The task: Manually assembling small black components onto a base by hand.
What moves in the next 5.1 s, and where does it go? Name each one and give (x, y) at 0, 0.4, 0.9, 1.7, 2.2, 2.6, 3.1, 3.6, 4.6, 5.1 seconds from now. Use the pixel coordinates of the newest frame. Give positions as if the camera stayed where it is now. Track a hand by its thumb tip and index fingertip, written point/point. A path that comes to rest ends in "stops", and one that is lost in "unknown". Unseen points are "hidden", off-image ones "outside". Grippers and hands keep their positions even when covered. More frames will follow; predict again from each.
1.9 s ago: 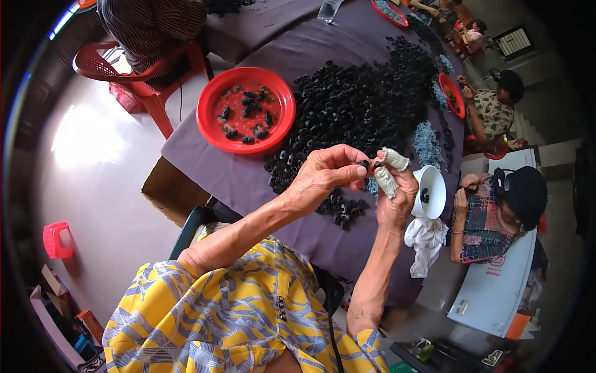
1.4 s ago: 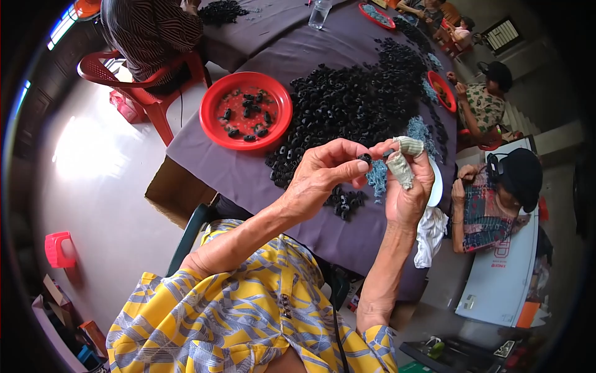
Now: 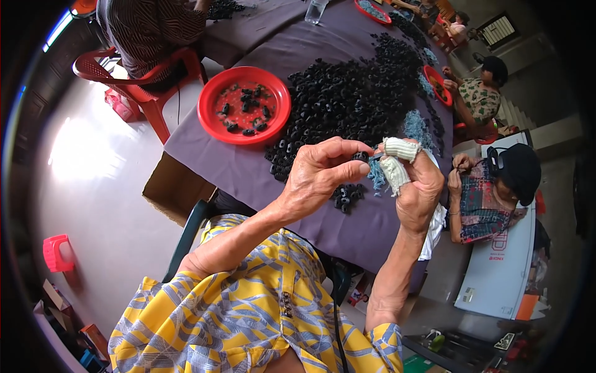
small black plastic insert: (383, 156) (375, 153) (374, 154) (375, 162) (371, 166) (374, 163) (375, 152) (366, 148) stops
left hand: (367, 167)/(370, 153) (365, 166)/(368, 151) (364, 167)/(368, 153) (365, 173)/(369, 160) (363, 172)/(365, 166) (366, 169)/(368, 162) (358, 157)/(362, 148) (356, 154)/(359, 145) (355, 155)/(358, 146) (356, 158)/(358, 149)
right hand: (398, 170)/(387, 143) (395, 169)/(384, 141) (389, 167)/(380, 145) (397, 179)/(382, 152) (383, 173)/(379, 160) (389, 173)/(384, 157) (382, 159)/(381, 144) (375, 157)/(375, 143) stops

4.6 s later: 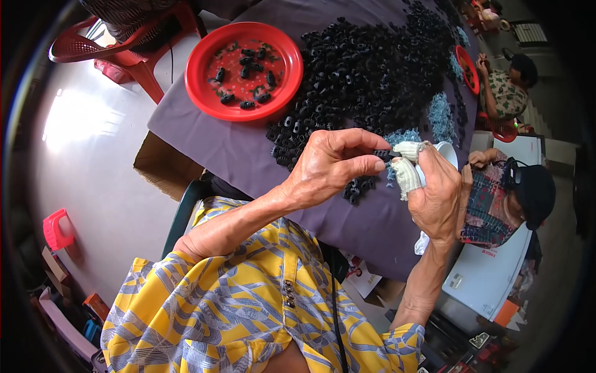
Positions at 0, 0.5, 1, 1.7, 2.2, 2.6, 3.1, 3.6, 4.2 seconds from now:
black ribbed plastic base: (382, 155) (383, 161) (383, 162) stops
small black plastic insert: (395, 154) (395, 159) (394, 163) (394, 163) (396, 163) (400, 162) (395, 164) stops
right hand: (407, 169)/(409, 155) (405, 173)/(409, 159) (402, 175)/(407, 160) (405, 177)/(405, 159) (406, 174)/(406, 158) (408, 171)/(412, 157) (408, 178)/(408, 161) (407, 184)/(408, 173) (416, 184)/(416, 175)

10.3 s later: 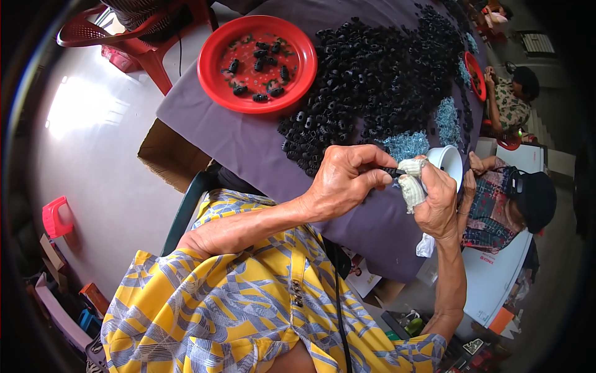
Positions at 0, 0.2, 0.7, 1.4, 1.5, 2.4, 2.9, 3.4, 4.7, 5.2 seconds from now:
right hand: (405, 181)/(410, 169) (405, 178)/(407, 166) (409, 174)/(410, 154) (414, 164)/(413, 160) (412, 163)/(412, 160) (411, 178)/(409, 158) (411, 176)/(413, 161) (413, 178)/(413, 164) (408, 181)/(412, 174) (406, 183)/(410, 174)

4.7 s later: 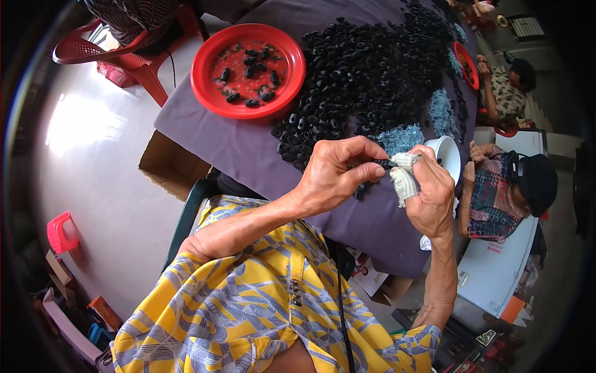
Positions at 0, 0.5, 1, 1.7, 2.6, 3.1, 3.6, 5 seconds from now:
black ribbed plastic base: (383, 164) (382, 166) (382, 167) (380, 152) (380, 151) (374, 146) (376, 153) (376, 158)
small black plastic insert: (393, 164) (392, 167) (391, 165) (390, 151) hidden hidden hidden hidden
left hand: (378, 168)/(382, 159) (378, 170)/(381, 160) (380, 172)/(381, 163) (378, 155)/(380, 149) (370, 149)/(373, 146) (366, 142)/(375, 138) (368, 153)/(373, 146) (372, 160)/(374, 153)
right hand: (401, 172)/(403, 164) (399, 174)/(402, 164) (398, 173)/(400, 164) (399, 165)/(399, 144) (377, 162)/(390, 139) (364, 175)/(390, 136) (374, 170)/(389, 142) (383, 164)/(388, 146)

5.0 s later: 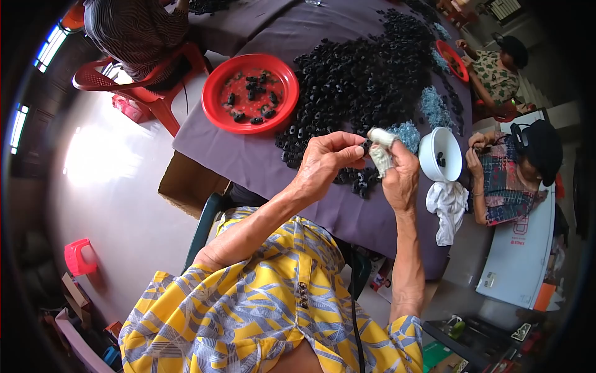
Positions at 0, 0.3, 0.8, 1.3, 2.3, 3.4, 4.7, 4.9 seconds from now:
black ribbed plastic base: (366, 146) (363, 150) (366, 153) (365, 155) (364, 157) (364, 162) (372, 160) (371, 160)
left hand: (361, 148)/(364, 143) (360, 149)/(364, 146) (357, 143)/(367, 151) (356, 147)/(367, 152) (355, 147)/(366, 153) (358, 154)/(369, 157) (361, 153)/(375, 159) (361, 153)/(377, 159)
right hand: (373, 151)/(375, 135) (365, 161)/(374, 136) (364, 161)/(375, 142) (358, 165)/(372, 145) (356, 165)/(374, 144) (359, 170)/(376, 151) (376, 177)/(379, 151) (376, 178)/(379, 152)

